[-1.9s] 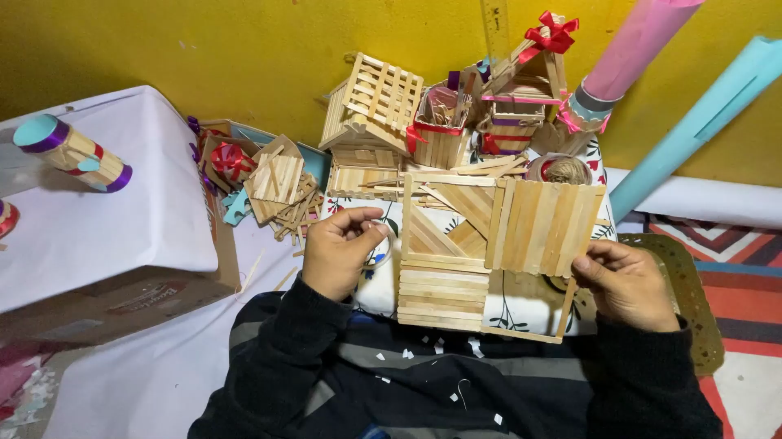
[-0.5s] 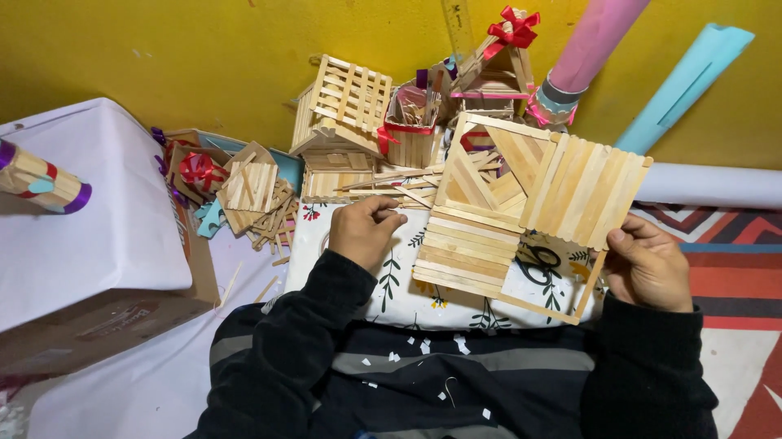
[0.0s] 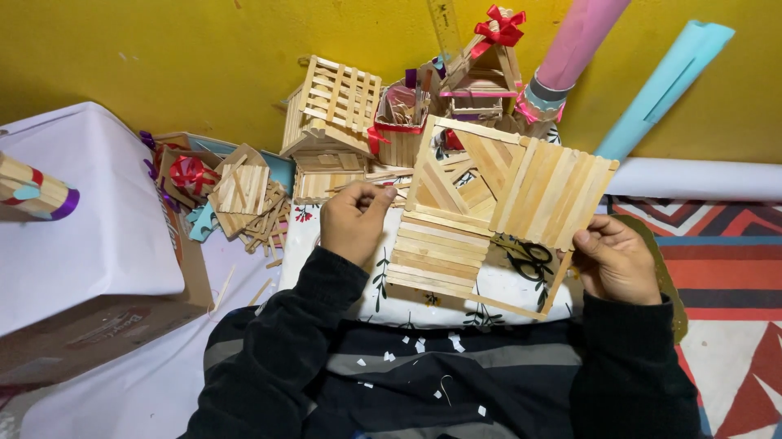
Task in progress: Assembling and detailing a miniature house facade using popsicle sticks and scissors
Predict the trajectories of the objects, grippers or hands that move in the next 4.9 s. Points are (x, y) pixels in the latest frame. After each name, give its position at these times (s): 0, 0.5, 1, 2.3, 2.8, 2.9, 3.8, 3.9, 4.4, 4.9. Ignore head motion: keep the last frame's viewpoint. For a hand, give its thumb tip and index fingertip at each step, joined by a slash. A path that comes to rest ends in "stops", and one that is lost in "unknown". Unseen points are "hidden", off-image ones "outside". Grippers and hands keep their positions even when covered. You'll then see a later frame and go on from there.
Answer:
square popsicle stick panel: (495, 222) (509, 204) (437, 232) (440, 329) (434, 310) (434, 310) (426, 320) (429, 320) (424, 309) (423, 306)
left hand: (390, 193)/(386, 203) (368, 188)/(385, 195) (378, 249)/(386, 220) (379, 306)/(369, 280) (382, 275)/(374, 265) (392, 280)/(388, 276) (326, 272)/(335, 260) (338, 274)/(342, 257) (392, 303)/(394, 287) (389, 309)/(402, 290)
right hand: (582, 238)/(579, 224) (603, 232)/(603, 220) (447, 345)/(435, 323) (514, 285)/(508, 277) (501, 279)/(505, 271) (503, 278)/(502, 265) (466, 298)/(465, 275) (463, 293)/(462, 272) (450, 289)/(450, 282) (439, 305)/(432, 303)

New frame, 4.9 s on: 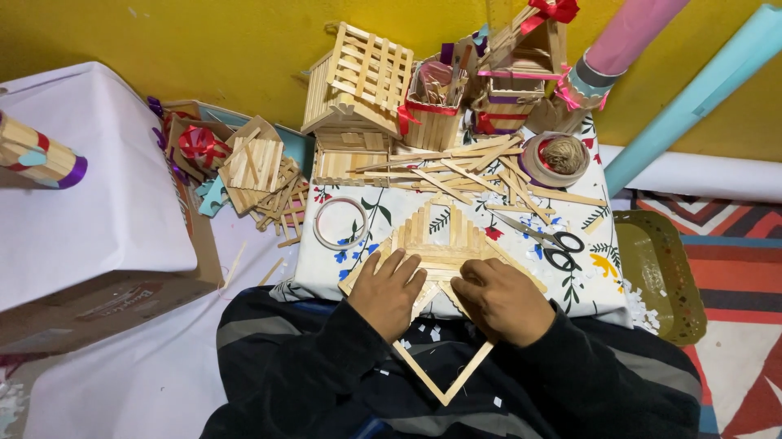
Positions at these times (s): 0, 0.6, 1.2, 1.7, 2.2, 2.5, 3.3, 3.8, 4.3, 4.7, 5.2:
black-handled scissors: (545, 241) (545, 241) (545, 241) (545, 241) (545, 241) (545, 241) (554, 247) (555, 211) (550, 223) (520, 212) (525, 208)
thin roll of white tape: (341, 223) (341, 223) (341, 223) (341, 223) (341, 223) (341, 223) (341, 223) (329, 222) (386, 236) (530, 227) (524, 209)
left hand: (409, 290)/(423, 272) (414, 296)/(427, 267) (423, 294)/(432, 256) (426, 296)/(433, 257) (431, 298)/(434, 256) (430, 298)/(435, 254) (418, 290)/(426, 277) (344, 245)/(345, 224) (385, 260)/(382, 232) (467, 256)/(476, 246) (469, 243)/(474, 236)
right hand: (463, 289)/(454, 286) (470, 273)/(463, 269) (472, 262)/(468, 256) (443, 250)/(433, 245) (495, 204)/(495, 197) (564, 207)/(550, 192) (567, 268)/(568, 245) (585, 227)/(562, 207) (542, 270)/(520, 232) (481, 251)/(495, 215) (490, 242)/(501, 209)

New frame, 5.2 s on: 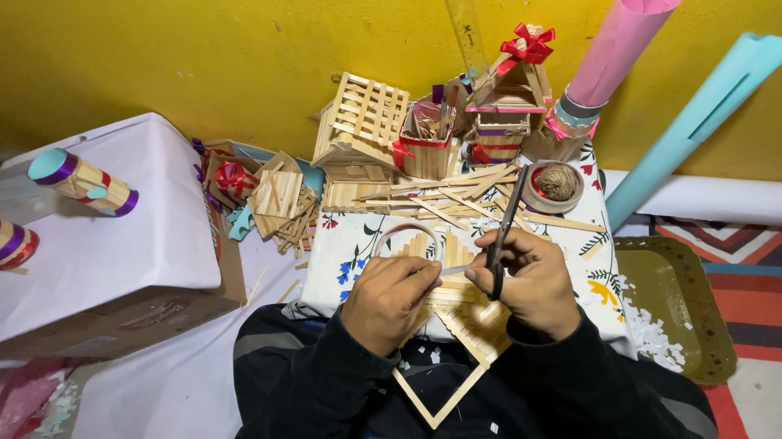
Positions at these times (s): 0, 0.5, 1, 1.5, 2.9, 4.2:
black-handled scissors: (500, 244) (496, 254) (465, 290) (443, 305) (435, 295) (428, 303)
thin roll of white tape: (407, 250) (396, 247) (379, 241) (382, 254) (377, 264) (368, 262)
left hand: (437, 276)/(443, 270) (416, 271)/(419, 263) (393, 259)/(391, 241) (398, 276)/(393, 261) (393, 284)/(390, 267) (383, 281)/(380, 266)
right hand: (466, 276)/(478, 245) (469, 287)/(472, 254) (453, 326)/(448, 296) (434, 343)/(429, 314) (427, 345)/(432, 299) (426, 347)/(426, 311)

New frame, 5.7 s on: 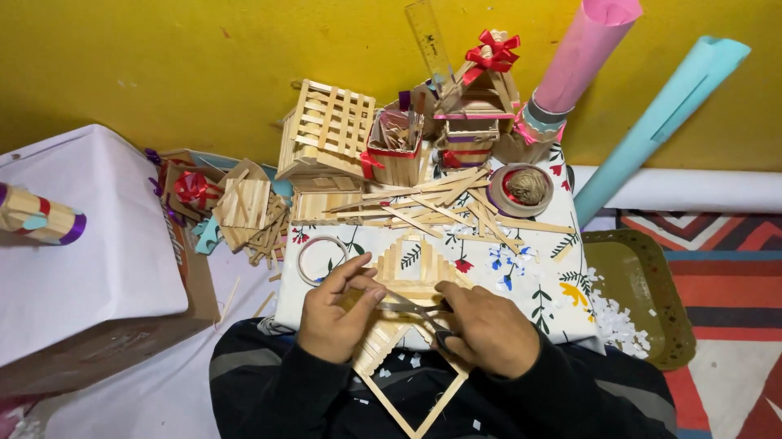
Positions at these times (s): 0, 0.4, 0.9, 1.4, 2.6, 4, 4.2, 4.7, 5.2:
black-handled scissors: (423, 313) (507, 259) (506, 278) hidden hidden (426, 308) stops
single popsicle stick: hidden hidden hidden hidden hidden (347, 343) (353, 346) (356, 345) (368, 337)
small piece of white tape: hidden (358, 297) (376, 296) (371, 301) (360, 303) (389, 294) (400, 301) stops
left hand: (380, 296)/(369, 257) (368, 306)/(363, 276) (382, 307)/(379, 278) (377, 314)/(375, 286) (366, 315)/(364, 287) (345, 296)/(344, 312) (354, 300)/(352, 317) (354, 296)/(351, 315) (374, 300)/(380, 311)
right hand: (443, 343)/(441, 290) (533, 288)/(545, 281) (537, 302)/(536, 291) (457, 195)/(447, 185) (426, 195)/(427, 190) (420, 295)/(412, 287) (421, 297)/(411, 290) stops

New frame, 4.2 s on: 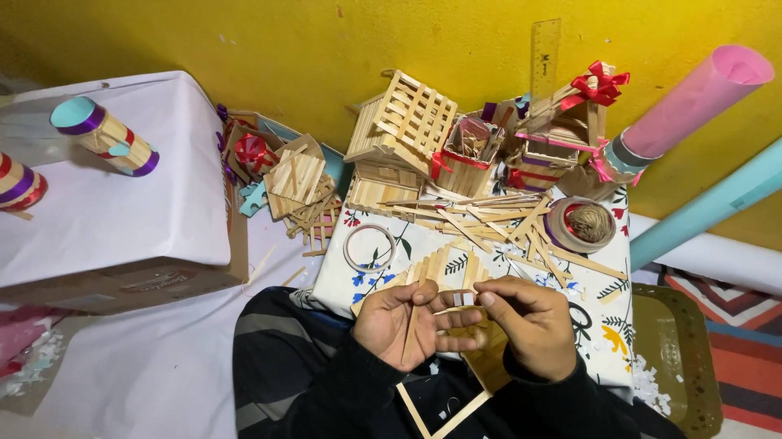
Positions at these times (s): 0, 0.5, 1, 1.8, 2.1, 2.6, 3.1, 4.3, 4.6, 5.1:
single popsicle stick: (409, 332) (409, 332) (420, 327) (408, 333) (423, 345) (413, 342) (424, 344) (456, 354) (458, 356) (454, 362)
small piece of white tape: (464, 299) (462, 301) (459, 299) (459, 297) (465, 334) (468, 305) (474, 307) (470, 316) (470, 318) (465, 323)
left hand: (416, 288)/(415, 303) (415, 284)/(410, 301) (432, 293)/(437, 305) (416, 290)/(421, 308) (442, 315)/(450, 327) (419, 295)/(425, 309) (430, 307)/(433, 323) (466, 334)/(466, 351) (461, 339)/(463, 347) (458, 340)/(460, 350)
right hand: (486, 300)/(476, 290) (483, 304)/(476, 295) (477, 300)/(478, 295) (479, 305)/(475, 288) (501, 330)/(476, 311) (485, 312)/(489, 306) (482, 309)/(484, 304) (485, 314)/(488, 310) (474, 316)/(486, 314) (468, 327)/(476, 318)

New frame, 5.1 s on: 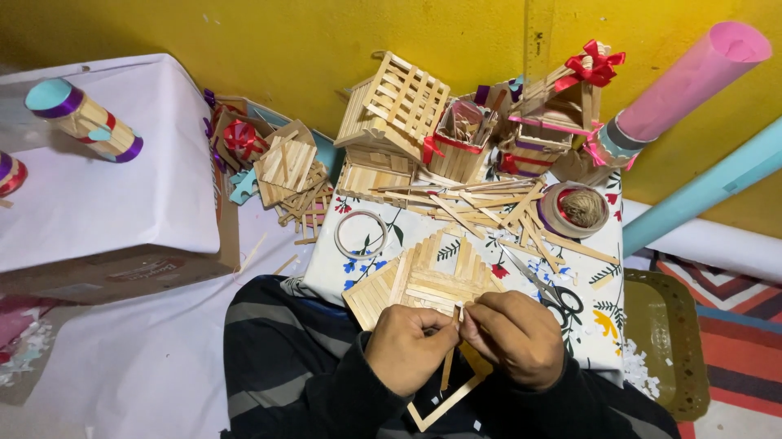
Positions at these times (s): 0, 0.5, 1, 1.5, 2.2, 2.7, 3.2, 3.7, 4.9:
small piece of white tape: (461, 312) (461, 313) (458, 313) (456, 317) (454, 310) (449, 310) (445, 309) (446, 307) (453, 295)
right hand: (463, 317)/(471, 308) (464, 317)/(475, 309) (462, 318)/(470, 311) (461, 325)/(466, 315) (474, 315)/(466, 293) (465, 311)/(458, 320) (467, 305)/(452, 291) (473, 308)/(460, 309) (464, 295)/(452, 294)

